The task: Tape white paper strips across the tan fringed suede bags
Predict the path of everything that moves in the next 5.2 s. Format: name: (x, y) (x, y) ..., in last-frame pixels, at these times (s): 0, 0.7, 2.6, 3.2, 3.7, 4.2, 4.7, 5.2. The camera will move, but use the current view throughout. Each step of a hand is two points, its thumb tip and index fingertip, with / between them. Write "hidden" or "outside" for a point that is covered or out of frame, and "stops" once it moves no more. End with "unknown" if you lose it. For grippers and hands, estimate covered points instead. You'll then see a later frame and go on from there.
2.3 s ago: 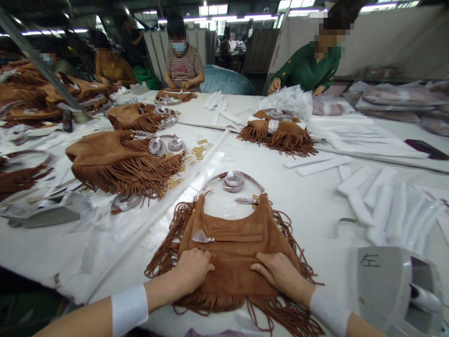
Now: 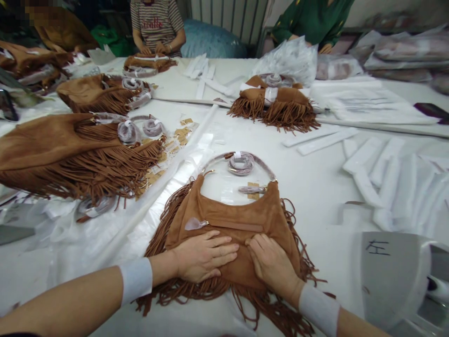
translucent white paper strip: hidden hidden hidden (235, 190) (234, 188) (234, 180) (234, 173) (238, 193)
left hand: (221, 274)/(237, 257) (224, 294)/(237, 260) (223, 287)/(238, 256) (228, 289)/(240, 256) (228, 289)/(240, 256) (226, 289)/(240, 257) (227, 288)/(240, 257) (224, 286)/(239, 257)
right hand: (253, 246)/(248, 248) (233, 286)/(238, 257) outside/(317, 325) (234, 187)/(242, 186) (234, 183)/(237, 185) unknown

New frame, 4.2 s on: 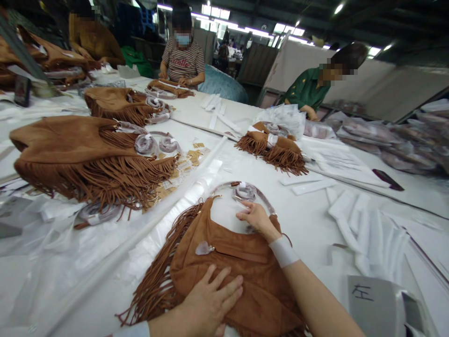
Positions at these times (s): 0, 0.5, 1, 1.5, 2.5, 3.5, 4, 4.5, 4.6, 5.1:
translucent white paper strip: (238, 209) (240, 202) (254, 225) (238, 268) (238, 269) (233, 262) (234, 279) (235, 283) (236, 283) (234, 278)
left hand: (227, 328)/(242, 291) (227, 327)/(242, 291) (225, 324)/(242, 291) (227, 330)/(239, 295) (214, 319)/(241, 301) (209, 320)/(237, 303) (207, 325)/(238, 313) outside/(237, 312) outside/(236, 310) (219, 323)/(234, 311)

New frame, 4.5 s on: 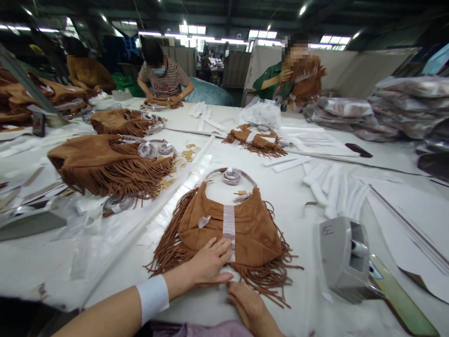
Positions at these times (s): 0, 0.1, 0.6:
left hand: (227, 275)/(233, 253) (227, 269)/(232, 253) (221, 263)/(231, 254)

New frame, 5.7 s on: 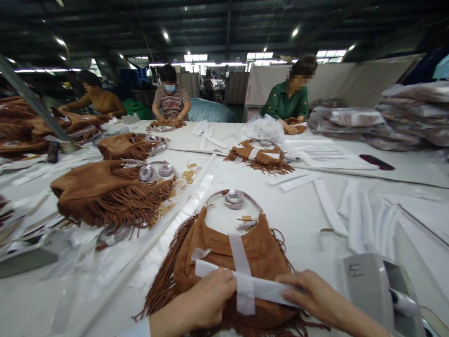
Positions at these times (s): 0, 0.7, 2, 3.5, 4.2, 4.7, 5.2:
translucent white paper strip: (242, 271) (242, 223) stops
white foam padding strip: (247, 286) (243, 282) (247, 287) (239, 292) (234, 286) (234, 283) (234, 278)
left hand: (225, 307)/(242, 298) (224, 290)/(226, 288) (226, 272)/(227, 273) (227, 306)/(223, 286) (229, 291)/(221, 284) (229, 282)/(222, 282) (225, 299)/(236, 280)
right hand: (280, 291)/(281, 300) (244, 304)/(243, 278) (228, 293)/(226, 273) (231, 303)/(234, 280) (231, 284)/(237, 281) (239, 280)/(243, 287) (244, 271)/(243, 281)

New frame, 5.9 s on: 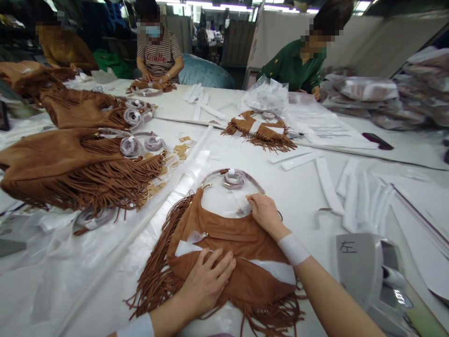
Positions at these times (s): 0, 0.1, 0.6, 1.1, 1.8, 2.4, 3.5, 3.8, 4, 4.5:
tan fringed suede bag: (230, 251) (231, 250) (230, 250) (229, 250) (228, 255) (229, 256) (231, 267) (229, 266) (228, 266) (226, 265)
translucent white paper strip: (243, 206) (244, 205) (239, 204) (237, 205) (229, 259) (229, 258) (233, 262) (231, 261) (230, 260) (227, 258)
left hand: (223, 277)/(235, 262) (223, 278)/(236, 262) (223, 279)/(235, 262) (223, 277)/(235, 262) (225, 285)/(232, 269) (218, 284)/(231, 281) (229, 304)/(244, 300) unknown
right hand: (252, 200)/(248, 201) (256, 198)/(251, 198) (247, 208)/(245, 206) (245, 205)/(239, 206) (250, 310)/(228, 301) (242, 315)/(227, 309) unknown

